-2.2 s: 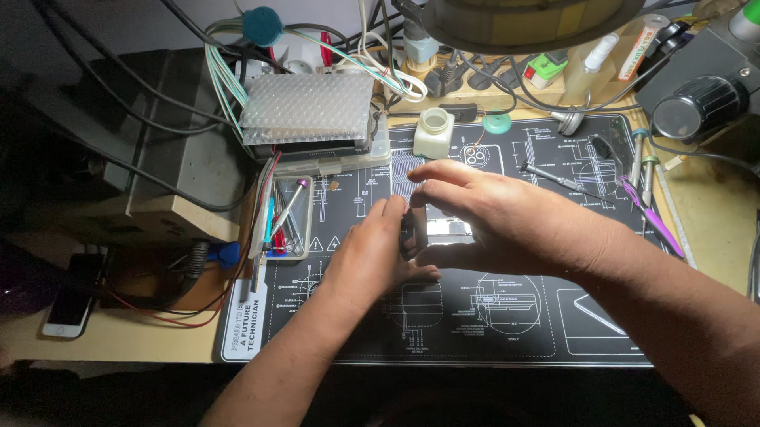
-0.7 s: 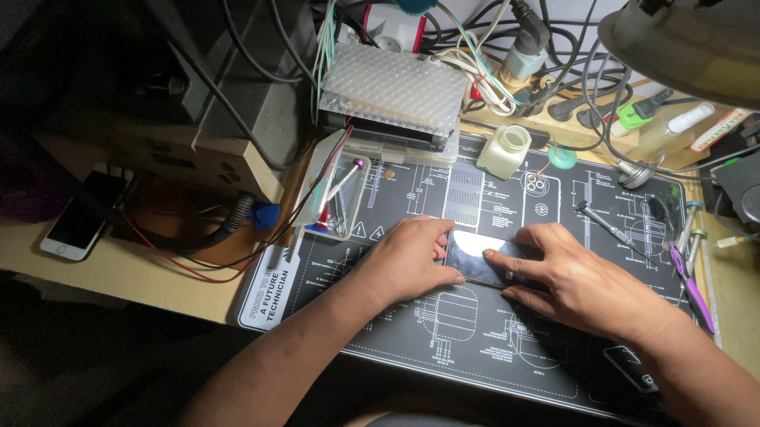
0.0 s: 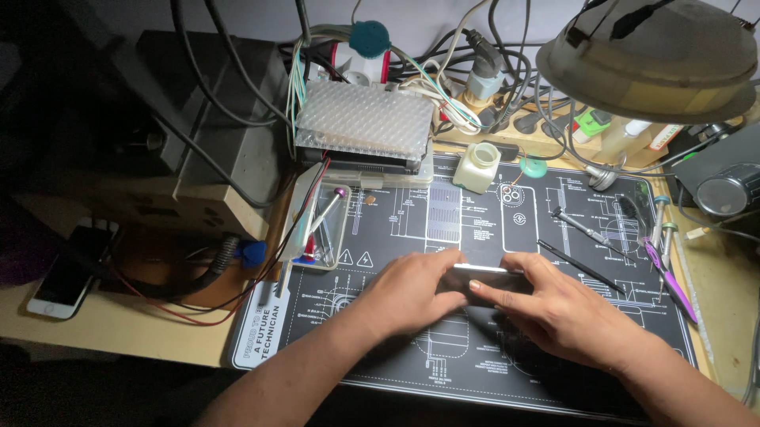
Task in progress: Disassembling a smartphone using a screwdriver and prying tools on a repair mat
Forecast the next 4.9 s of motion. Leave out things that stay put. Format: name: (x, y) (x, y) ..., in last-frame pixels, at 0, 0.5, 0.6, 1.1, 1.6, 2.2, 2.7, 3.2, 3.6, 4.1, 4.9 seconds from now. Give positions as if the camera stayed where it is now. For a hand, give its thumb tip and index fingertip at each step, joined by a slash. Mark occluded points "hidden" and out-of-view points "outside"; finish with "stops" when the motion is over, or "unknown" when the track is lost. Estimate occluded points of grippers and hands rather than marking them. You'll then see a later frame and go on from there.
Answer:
black-screened smartphone: (487, 278) (498, 308) (498, 307) (495, 299) (507, 202) (505, 213) (510, 214) (507, 206) (494, 218) (505, 228) (530, 254)
left hand: (463, 300)/(458, 272) (452, 314)/(472, 299) (452, 312)/(471, 300) (448, 310)/(470, 293) (495, 213)/(494, 204) (489, 222)/(494, 209) (490, 220)/(499, 209) (492, 213)/(486, 196) (504, 240)/(500, 207) (494, 240)/(508, 220) (522, 260)/(512, 259)
right hand: (507, 313)/(474, 291) (555, 324)/(527, 293) (554, 322)/(522, 294) (543, 312)/(521, 292) (551, 206)/(536, 191) (536, 220)/(525, 205) (531, 221)/(525, 211) (519, 243)/(522, 218) (525, 229)/(513, 220) (521, 235)/(509, 222) (549, 266)/(527, 252)

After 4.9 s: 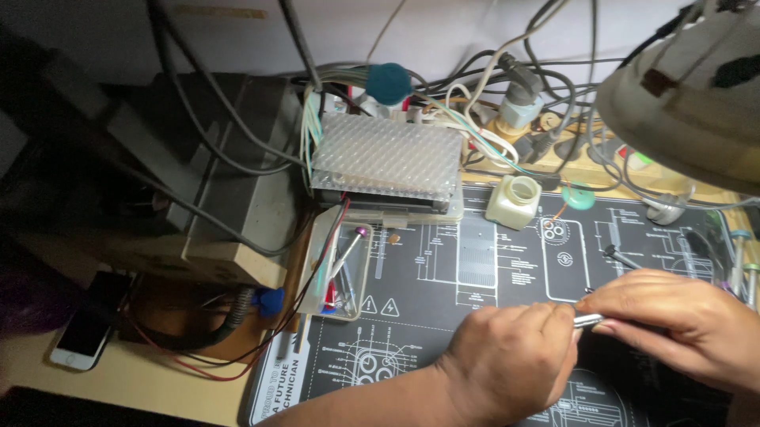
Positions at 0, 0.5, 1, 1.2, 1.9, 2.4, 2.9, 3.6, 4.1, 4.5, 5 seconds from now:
black-screened smartphone: (585, 320) (553, 291) (547, 280) (551, 277) (552, 273) (550, 271) (546, 274) (544, 271) (538, 255) (549, 292) (542, 336)
left hand: (576, 332)/(564, 328) (541, 296)/(531, 304) (538, 287)/(539, 277) (535, 285)/(532, 280) (537, 277)/(558, 267) (539, 275)/(559, 265) (529, 287)/(533, 268) (519, 282)/(527, 268) (511, 245)/(517, 241) (542, 267)/(549, 268) (572, 413)/(548, 307)
right hand: (609, 334)/(579, 313) (567, 303)/(553, 287) (561, 292)/(547, 276) (576, 293)/(558, 271) (570, 277)/(549, 267) (566, 275)/(548, 266) (588, 286)/(566, 266) (592, 287)/(569, 267) (577, 287)/(559, 272) (570, 302)/(571, 311) (632, 256)/(649, 277)

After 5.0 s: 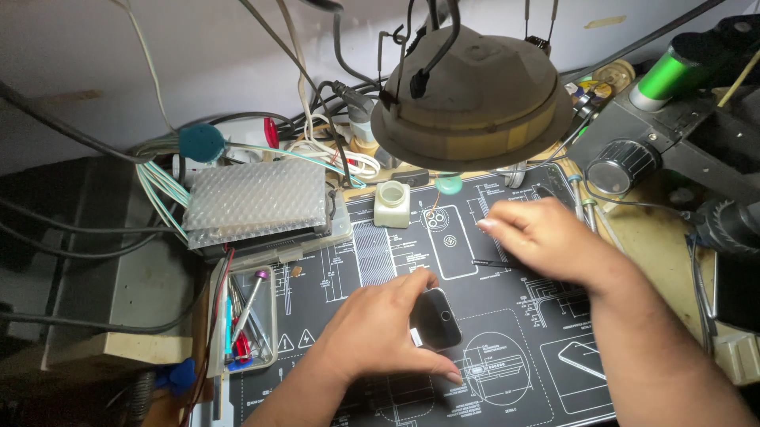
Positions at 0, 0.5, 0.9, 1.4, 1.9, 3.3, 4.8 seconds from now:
black-screened smartphone: (430, 320) (400, 269) (431, 325) (427, 320) (446, 332) (441, 323) (446, 326)
silver precision screwdriver: (514, 232) (514, 232) (514, 232) (514, 232) (514, 232) hidden (495, 193)
teal-capped screwdriver: (577, 198) (577, 200) (577, 202) (577, 204) (550, 188) (553, 199) (553, 199)
left hand: (460, 381)/(434, 292) (397, 287)/(413, 234) (405, 340)/(451, 296) (437, 341)/(412, 306) (468, 375)/(431, 312) (460, 362)/(429, 298) (458, 365)/(434, 313)
right hand: (487, 226)/(506, 239) (579, 217)/(563, 213) (587, 217)/(575, 213) (588, 216)/(575, 208) (557, 214)/(551, 188) (496, 251)/(480, 235) (489, 202)/(493, 193)

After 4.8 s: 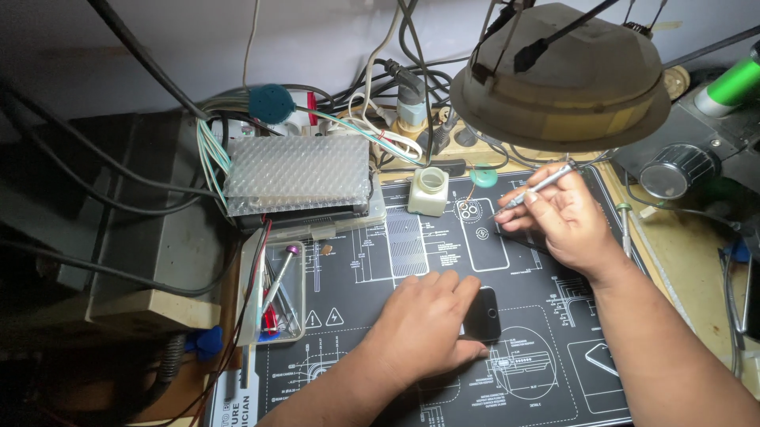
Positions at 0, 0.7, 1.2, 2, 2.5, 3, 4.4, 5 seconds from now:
black-screened smartphone: (476, 316) (473, 309) (474, 307) (456, 274) (464, 280) (435, 258) stops
silver precision screwdriver: (537, 187) (517, 189) (518, 187) (558, 232) (556, 239) (502, 220) stops
left hand: (485, 355)/(465, 301) (484, 349)/(459, 299) (476, 339)/(459, 296) (474, 297)/(447, 249) (485, 307)/(458, 254) (447, 282)/(426, 240) (455, 284)/(424, 244) (456, 285)/(425, 245)
right hand: (530, 196)/(534, 187) (500, 199)/(502, 192) (503, 199)/(507, 190) (543, 237)/(535, 233) (537, 246)/(532, 241) (499, 213)/(495, 226) (488, 215)/(484, 229) (486, 216)/(484, 230)

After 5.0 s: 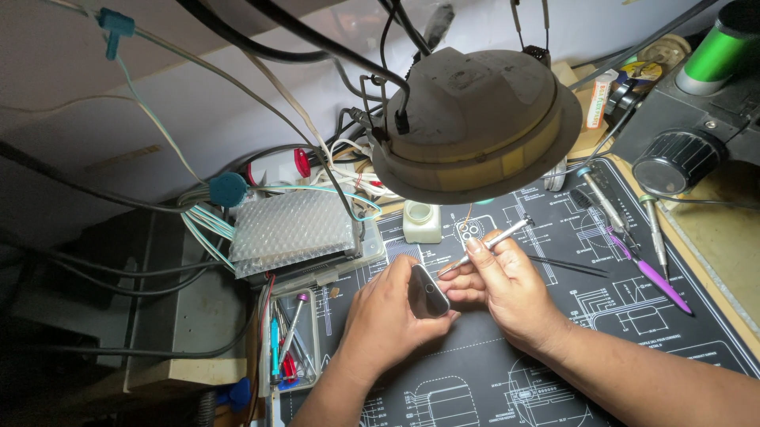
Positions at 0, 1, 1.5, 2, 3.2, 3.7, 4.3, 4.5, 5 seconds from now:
black-screened smartphone: (424, 293) (425, 292) (424, 292) (424, 293) (426, 295) (427, 295) (425, 314) stops
silver precision screwdriver: (489, 244) (494, 248) (498, 245) (492, 247) (490, 244) (488, 235) (483, 268) (484, 276) (484, 275)
left hand: (453, 318)/(416, 280) (455, 320)/(417, 278) (453, 318)/(416, 276) (453, 319)/(416, 278) (453, 321)/(417, 283) (457, 322)/(419, 280) (447, 347)/(410, 309) stops
right hand: (473, 242)/(476, 256) (466, 255)/(470, 264) (479, 243)/(479, 254) (474, 246)/(476, 258) (467, 249)/(469, 260) (461, 262)/(509, 197) (490, 269)/(482, 267) (491, 285)/(486, 273) (491, 285)/(486, 270)

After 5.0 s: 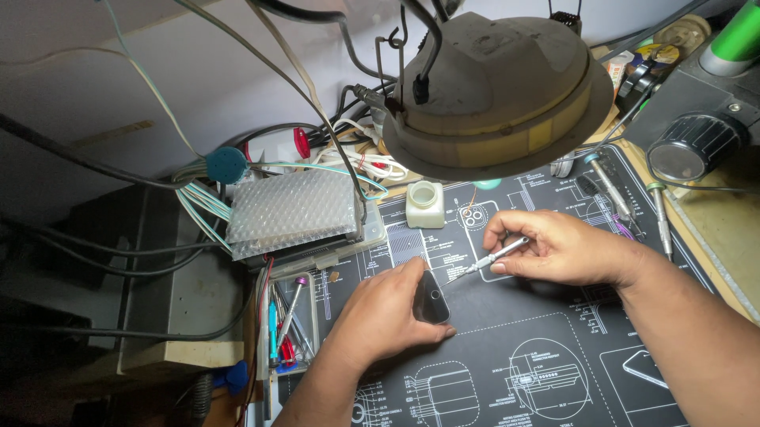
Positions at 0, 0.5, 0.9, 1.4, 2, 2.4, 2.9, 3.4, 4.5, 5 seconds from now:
silver precision screwdriver: (489, 260) (489, 260) (488, 262) (485, 265) (487, 263) (485, 265) (486, 263) (485, 264) (532, 218) (533, 190)
right hand: (497, 269)/(491, 255) (493, 268)/(496, 260) (490, 264)/(486, 264) (488, 254)/(499, 276) (493, 274)/(488, 263) (487, 260)/(485, 268) (489, 274)/(488, 261) (489, 273)/(489, 267) (524, 232)/(524, 220) (518, 204)/(528, 218)

